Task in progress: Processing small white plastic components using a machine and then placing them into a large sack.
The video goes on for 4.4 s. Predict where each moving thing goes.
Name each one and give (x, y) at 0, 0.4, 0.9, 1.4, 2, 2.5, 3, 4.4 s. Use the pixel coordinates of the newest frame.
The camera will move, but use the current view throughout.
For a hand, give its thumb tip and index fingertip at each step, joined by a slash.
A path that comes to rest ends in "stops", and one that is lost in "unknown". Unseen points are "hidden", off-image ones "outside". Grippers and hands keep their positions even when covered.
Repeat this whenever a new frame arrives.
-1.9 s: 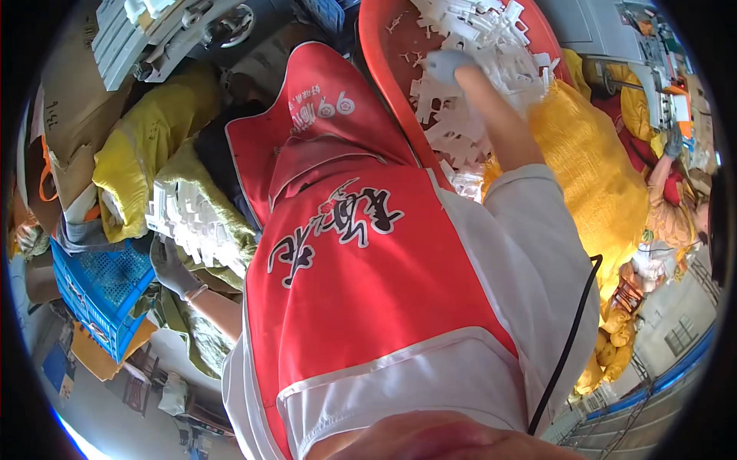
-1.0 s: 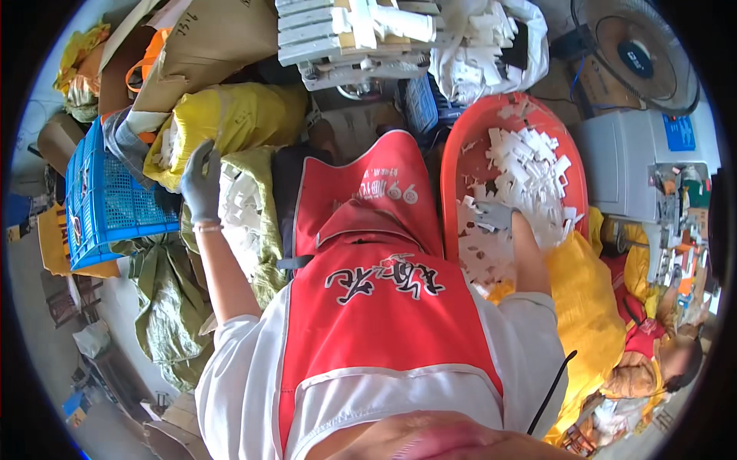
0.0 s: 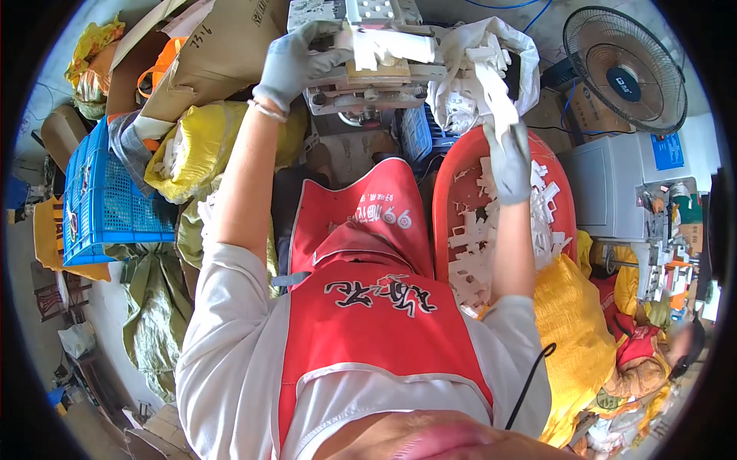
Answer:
white plastic toy gun shell: (386, 46) (247, 120) hidden hidden hidden hidden hidden hidden
white plastic toy gun shell: (495, 92) (383, 53) (392, 74) (392, 74) (392, 74) (391, 59) (384, 48) hidden
white plastic toy gun shell: hidden hidden hidden hidden hidden (502, 186) (484, 82) hidden
left hand: (346, 53)/(336, 31) (224, 151)/(214, 137) (205, 238)/(200, 234) (216, 221)/(213, 213) (228, 183)/(226, 175) (333, 60)/(331, 39) (342, 55)/(332, 32) (223, 173)/(220, 170)
right hand: (510, 127)/(505, 107) (410, 70)/(399, 46) (478, 227)/(479, 221) (466, 219)/(472, 207) (480, 233)/(478, 228) (516, 207)/(517, 191) (510, 118)/(509, 100) (516, 243)/(516, 236)

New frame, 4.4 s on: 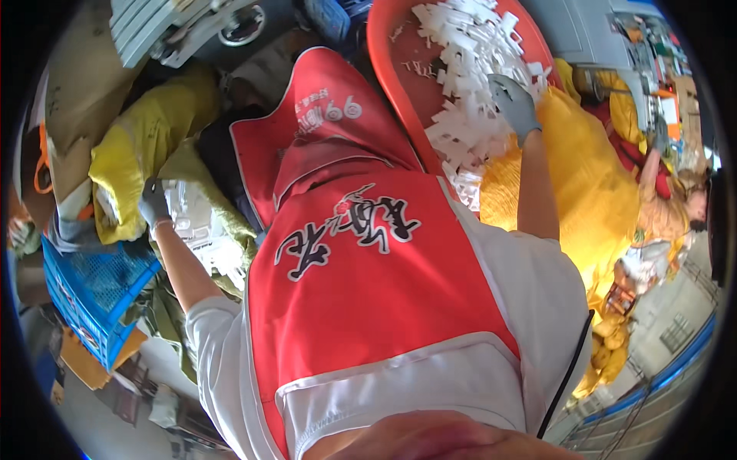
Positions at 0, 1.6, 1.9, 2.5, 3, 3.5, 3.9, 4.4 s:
white plastic toy gun shell: hidden outside (111, 50) (142, 248) hidden hidden hidden hidden
white plastic toy gun shell: hidden hidden hidden hidden hidden hidden (425, 46) (447, 44)
left hand: (156, 178)/(153, 178) outside (108, 102)/(95, 96) (157, 269)/(148, 273) (198, 191)/(191, 182) (202, 165)/(195, 154) (160, 122)/(152, 109) (149, 23)/(141, 7)
right hand: (494, 86)/(490, 78) outside outside outside (475, 40)/(473, 35) (430, 75)/(423, 65) (445, 52)/(442, 43) (463, 32)/(462, 17)

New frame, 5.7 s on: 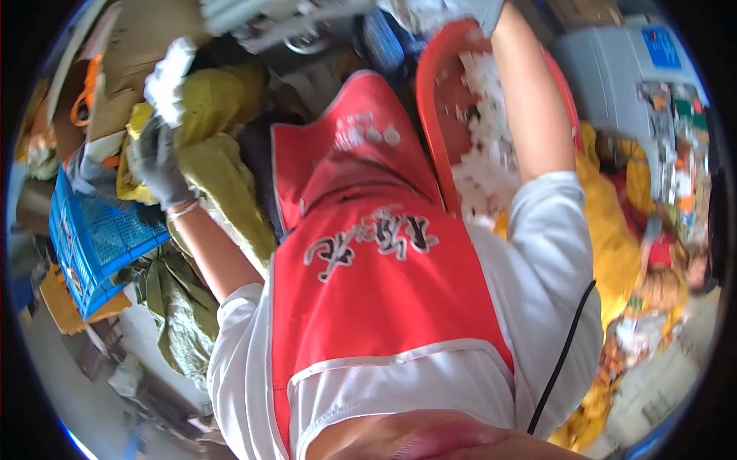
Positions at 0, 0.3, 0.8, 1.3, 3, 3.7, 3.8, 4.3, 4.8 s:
white plastic toy gun shell: (169, 80) (225, 205) (225, 205) (225, 205) hidden hidden hidden hidden hidden
white plastic toy gun shell: outside outside outside outside (191, 46) (170, 231) (170, 231) hidden hidden
left hand: (163, 127)/(155, 118) (163, 210)/(158, 207) (177, 224)/(170, 221) (187, 202)/(183, 197) (176, 96)/(165, 85) (180, 235)/(169, 235) (186, 251)/(174, 252) (243, 207)/(241, 199) outside
right hand: outside (481, 126)/(480, 118) (470, 133)/(469, 128) (454, 135)/(453, 122) outside (443, 113)/(440, 91) (438, 111)/(436, 90) (492, 128)/(490, 111) (504, 69)/(505, 51)

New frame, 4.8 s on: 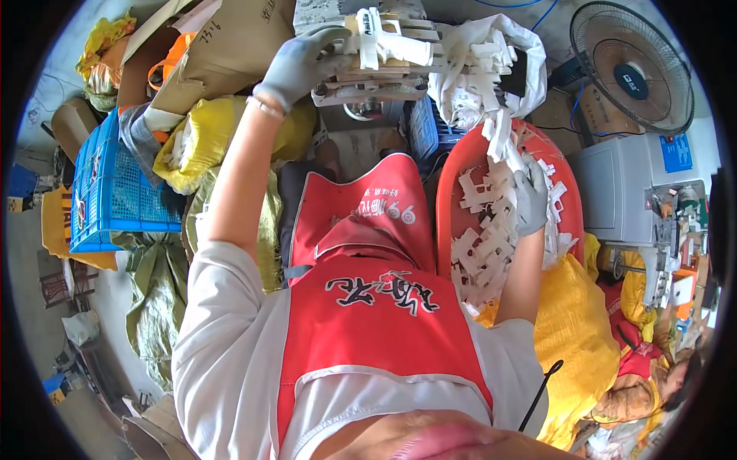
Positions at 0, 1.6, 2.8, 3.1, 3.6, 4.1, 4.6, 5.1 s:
white plastic toy gun shell: (387, 43) (253, 124) (219, 211) hidden hidden hidden hidden hidden
white plastic toy gun shell: (503, 140) (374, 36) (395, 44) (395, 44) (384, 44) (251, 67) hidden hidden
white plastic toy gun shell: hidden hidden hidden hidden (502, 141) (395, 39) stops
green woven sack of white parts: (230, 224) (230, 224) (230, 224) (230, 224) (230, 224) (230, 224) (230, 224) (257, 236)
left hand: (346, 58)/(344, 35) (238, 155)/(233, 145) (213, 249)/(208, 247) (220, 230)/(214, 225) (343, 58)/(345, 35) (227, 101)/(222, 90) (215, 265)/(211, 262) (234, 286)/(226, 287)
right hand: (518, 173)/(522, 157) (411, 47)/(397, 30) (473, 185)/(483, 175) (490, 203)/(490, 191) (520, 169)/(524, 153) (430, 62)/(425, 42) (336, 148)/(324, 134) (278, 208)/(275, 201)

